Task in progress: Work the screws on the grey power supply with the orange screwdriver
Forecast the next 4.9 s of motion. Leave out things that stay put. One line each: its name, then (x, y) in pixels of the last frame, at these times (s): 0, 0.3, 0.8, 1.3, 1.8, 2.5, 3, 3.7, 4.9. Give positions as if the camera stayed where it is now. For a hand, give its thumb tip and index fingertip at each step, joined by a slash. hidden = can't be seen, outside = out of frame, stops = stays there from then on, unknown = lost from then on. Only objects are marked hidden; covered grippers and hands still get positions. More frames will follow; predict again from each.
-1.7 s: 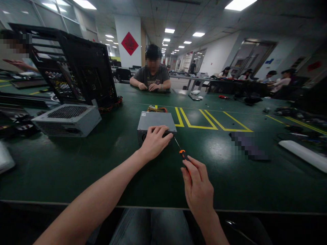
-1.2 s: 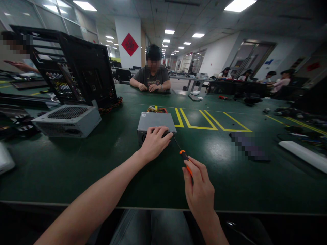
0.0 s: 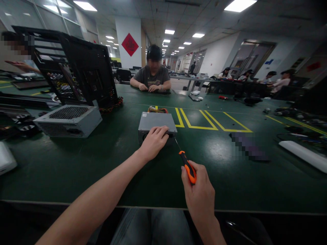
right hand: (175, 174)/(177, 167) (171, 172)/(175, 166) (174, 171)/(172, 163) (175, 172)/(174, 163) (173, 172)/(174, 165) (176, 170)/(174, 162) (174, 174)/(174, 165) (175, 175)/(175, 164) (174, 175)/(176, 163)

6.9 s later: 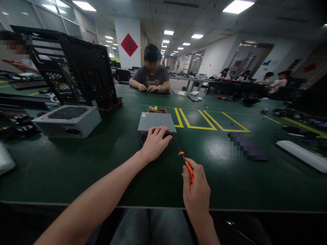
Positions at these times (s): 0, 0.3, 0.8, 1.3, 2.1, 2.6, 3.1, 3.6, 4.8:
right hand: (176, 174)/(176, 165) (171, 174)/(173, 165) (176, 175)/(176, 165) (171, 172)/(172, 164) (170, 164)/(164, 162) (170, 164)/(165, 163) (170, 165)/(166, 164) (169, 167)/(167, 166) (168, 168)/(166, 166)

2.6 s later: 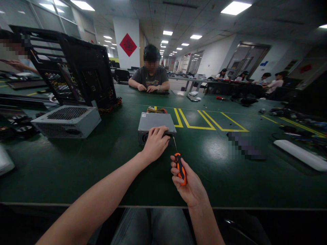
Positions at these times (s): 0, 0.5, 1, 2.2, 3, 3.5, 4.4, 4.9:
orange and black screwdriver: (178, 159) (178, 159) (178, 159) (177, 159) (178, 159) (178, 159) (186, 153) (186, 153)
left hand: (158, 144)/(161, 143) (159, 143)/(161, 142) (159, 144)/(161, 142) (159, 144)/(161, 142) (159, 143)/(161, 142) (159, 144)/(161, 142) (154, 141)/(157, 133) (155, 141)/(158, 136)
right hand: (170, 163)/(165, 162) (171, 165)/(166, 164) (169, 167)/(167, 165) (168, 168)/(166, 166) (169, 169)/(168, 167) (167, 176)/(172, 163) (177, 170)/(181, 157) (178, 169)/(184, 157)

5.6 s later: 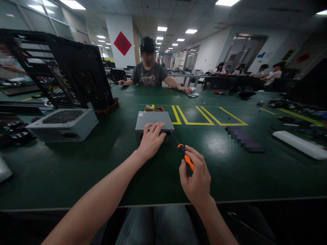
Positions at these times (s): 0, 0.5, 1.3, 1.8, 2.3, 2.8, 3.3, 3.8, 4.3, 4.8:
right hand: (174, 167)/(176, 156) (172, 168)/(174, 156) (172, 167)/(171, 160) (172, 168)/(170, 161) (173, 169)/(170, 159) (172, 169)/(172, 159) (172, 169)/(168, 163) (172, 168)/(171, 161) (171, 170)/(168, 162) (169, 172)/(165, 163)

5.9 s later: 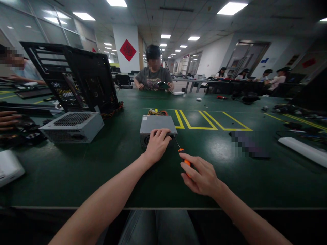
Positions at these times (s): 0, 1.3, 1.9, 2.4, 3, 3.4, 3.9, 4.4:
orange and black screwdriver: (182, 153) (182, 157) (179, 158) (182, 158) (185, 161) (185, 160) stops
right hand: (174, 178)/(171, 173) (172, 185)/(168, 173) (169, 186)/(165, 176) (172, 184)/(168, 174) (172, 185)/(170, 176) (173, 183)/(170, 175) stops

